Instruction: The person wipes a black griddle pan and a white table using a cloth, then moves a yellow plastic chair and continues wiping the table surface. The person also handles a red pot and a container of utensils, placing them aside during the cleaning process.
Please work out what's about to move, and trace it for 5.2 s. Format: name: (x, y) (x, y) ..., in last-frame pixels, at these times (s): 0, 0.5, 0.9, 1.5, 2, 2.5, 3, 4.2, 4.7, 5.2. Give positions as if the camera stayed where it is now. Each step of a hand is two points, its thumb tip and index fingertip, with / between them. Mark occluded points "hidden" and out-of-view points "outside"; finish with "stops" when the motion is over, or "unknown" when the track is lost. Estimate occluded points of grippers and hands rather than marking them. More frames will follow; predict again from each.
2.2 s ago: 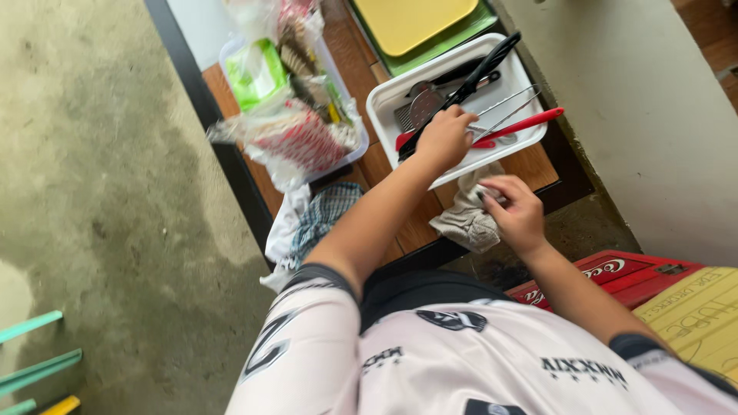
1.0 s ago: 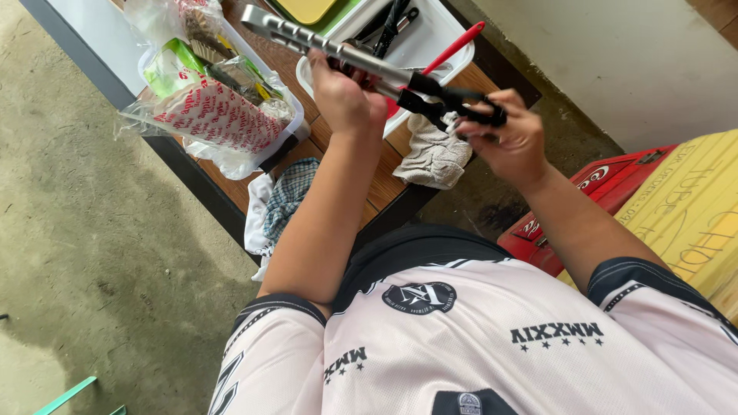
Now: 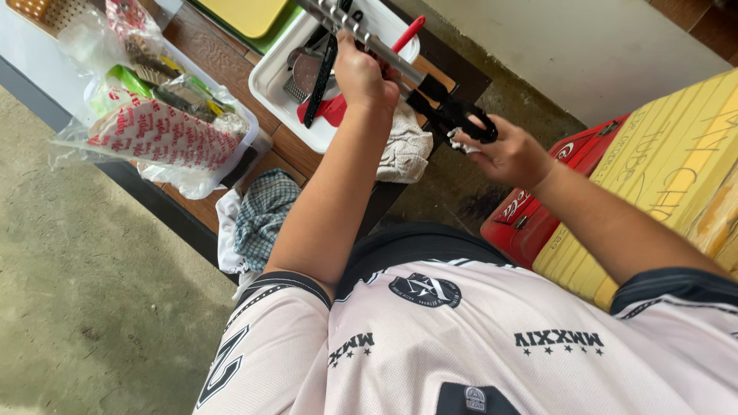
metal tongs with black tips: (394, 63) (404, 72) (391, 38) (377, 39) (388, 49) (440, 191) (448, 194) (453, 184) (382, 206) (299, 248)
crumpled white tissue: (460, 139) (474, 155) (516, 118) (512, 109) (464, 113) (530, 117) (495, 114) (445, 182) (482, 138) (460, 132)
left hand: (339, 30)/(367, 40) (353, 28)/(375, 37) (317, 5)/(341, 11) (310, 6)/(336, 15) (321, 10)/(343, 13) (407, 279)/(379, 273) (401, 329)/(397, 292) (436, 290)/(404, 272) (383, 253)/(362, 229) (300, 287)/(284, 276)
right hand: (470, 153)/(456, 137) (486, 163)/(479, 157) (531, 115)/(521, 107) (535, 92)/(518, 85) (474, 115)/(477, 101) (554, 111)/(542, 101) (517, 120)/(511, 110) (458, 181)/(469, 163) (501, 126)/(510, 110) (483, 116)/(484, 103)

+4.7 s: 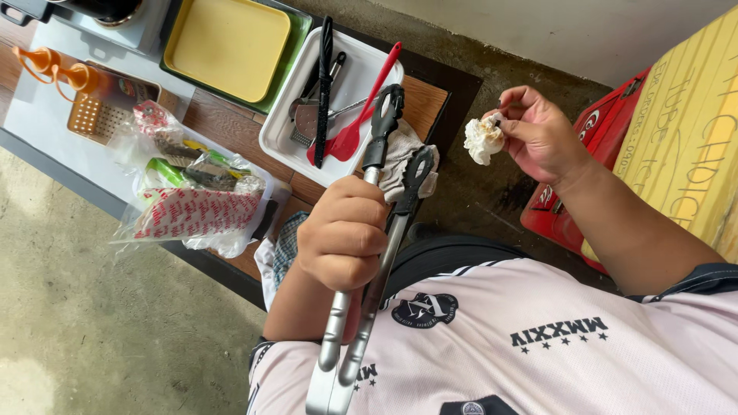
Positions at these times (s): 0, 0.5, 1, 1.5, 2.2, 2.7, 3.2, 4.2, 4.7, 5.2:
metal tongs with black tips: (371, 242) (308, 293) (306, 76) (330, 93) (326, 117) stops
crumpled white tissue: (484, 137) (460, 138) outside outside outside hidden hidden hidden hidden hidden
white utensil tub: (331, 107) (331, 107) (331, 107) (331, 107) (331, 107) (331, 107) (331, 107) (318, 134) (321, 126) (319, 127)
left hand: (388, 280)/(368, 261) (326, 323)/(313, 315) (319, 88)/(313, 80) (335, 69)/(337, 70) (366, 130)/(346, 130) (417, 143)/(407, 141) (406, 120)/(392, 114) (427, 160)/(404, 180) (413, 155)/(398, 185) (296, 77)/(267, 100)
right hand: (500, 120)/(505, 103) (478, 117)/(475, 105) outside outside outside outside outside (313, 86)/(307, 97) (308, 85)/(296, 97) outside

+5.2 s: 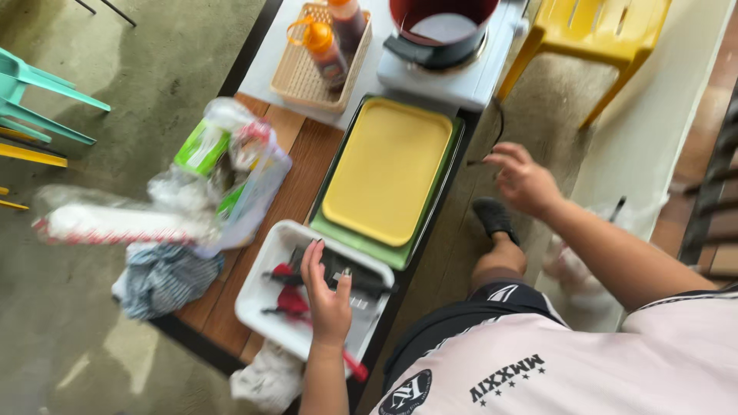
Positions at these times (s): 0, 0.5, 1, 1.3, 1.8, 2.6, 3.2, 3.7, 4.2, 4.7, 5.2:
white electric stove: (444, 71) (444, 71) (481, 62) (478, 66) (483, 53) (479, 49) (475, 49) (476, 44) (477, 31) (480, 22) (480, 22)
red pot with black handles: (442, 21) (442, 21) (428, 37) (429, 35) (431, 31) (419, 8) (424, 1) stops
black power cord: (499, 127) (499, 127) (499, 127) (499, 127) (499, 127) (499, 127) (499, 127) (522, 75) (549, 34) (538, 46) (538, 27)
left hand: (347, 275)/(321, 247) (425, 144)/(408, 140) (425, 145)/(407, 145) (427, 140)/(409, 139) (427, 138)/(426, 140) (382, 122)/(393, 125) (419, 139)/(401, 141) (423, 135)/(415, 148) (417, 137)/(412, 144) (414, 168)/(407, 165) (493, 46)/(487, 38)
right hand: (500, 177)/(488, 159) outside outside outside outside outside (512, 102)/(502, 103) (522, 93)/(521, 102) (555, 65)/(553, 61) (533, 80)/(533, 75) (605, 17)/(604, 9)

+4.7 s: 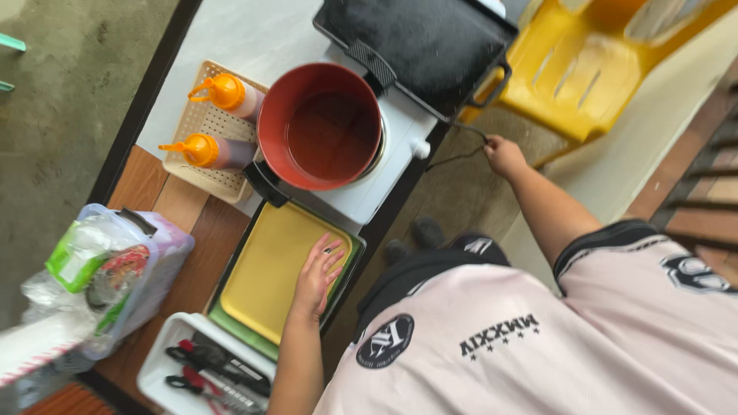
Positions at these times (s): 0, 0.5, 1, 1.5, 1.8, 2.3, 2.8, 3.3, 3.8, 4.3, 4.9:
yellow plastic chair: (594, 58) (594, 58) (634, 7) (611, 65) (579, 108) (575, 118) (552, 113) (539, 101) stops
black power cord: (473, 144) (469, 136) (469, 136) (469, 136) (469, 136) (469, 136) (469, 136) (469, 136) (469, 136) (462, 136) (507, 101)
left hand: (326, 255)/(326, 237) (382, 215)/(390, 179) (458, 114)/(454, 96) (439, 177)/(433, 156) (357, 257)/(353, 235) (339, 268)/(335, 249) (366, 244)/(361, 224) (366, 252)/(361, 232) (353, 277)/(347, 259) (371, 270)/(362, 251) (359, 285)/(347, 270)
right hand: (480, 142)/(484, 132) (571, 85)/(574, 71) outside (721, 4)/outside (678, 78)/(675, 64) (684, 62)/(681, 46) (676, 21)/outside (516, 68)/(503, 70) (506, 55)/(496, 50) (460, 152)/(452, 133) (519, 106)/(527, 97)

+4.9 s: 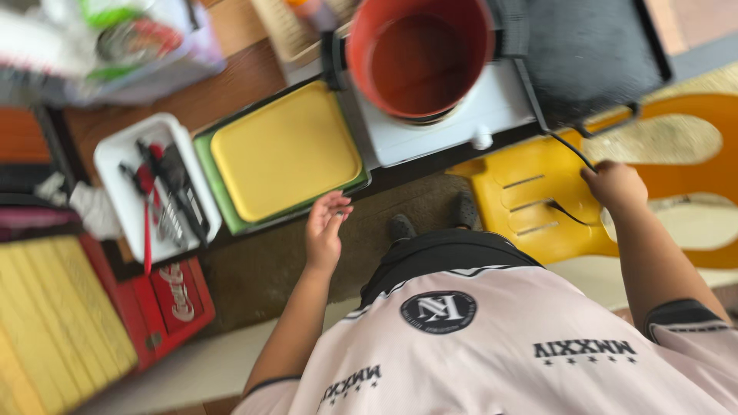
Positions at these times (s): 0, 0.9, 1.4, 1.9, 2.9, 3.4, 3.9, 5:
off-white wiping cloth: (95, 210) (95, 210) (95, 210) (95, 210) (127, 188) (25, 114) outside outside
black power cord: (580, 161) (521, 169) (521, 169) hidden hidden hidden hidden hidden
left hand: (339, 214)/(339, 195) (223, 209)/(214, 192) (203, 247)/(193, 230) (159, 234)/(143, 220) (155, 194)/(170, 190) (42, 102)/(60, 93) outside outside
right hand: (582, 174)/(594, 172) (414, 182)/(414, 166) (330, 128)/(316, 102) (318, 116)/(306, 92) (151, 241)/(131, 229) (117, 194)/(109, 172) outside/(0, 11) outside

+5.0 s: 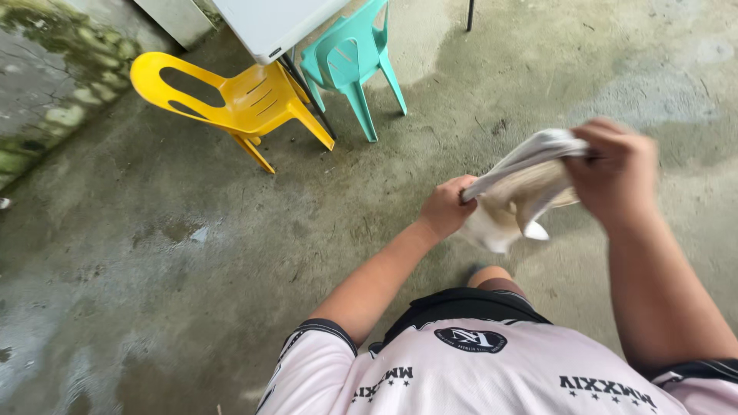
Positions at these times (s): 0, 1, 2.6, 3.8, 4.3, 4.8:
off-white wiping cloth: (521, 190) outside outside (224, 17) outside outside
left hand: (474, 197)/(480, 181) outside (246, 87)/(247, 98) (258, 101)/(257, 105) (244, 90)/(245, 101) (243, 94)/(246, 106)
right hand: (568, 150)/(569, 137) outside outside (212, 26)/(202, 23) outside outside

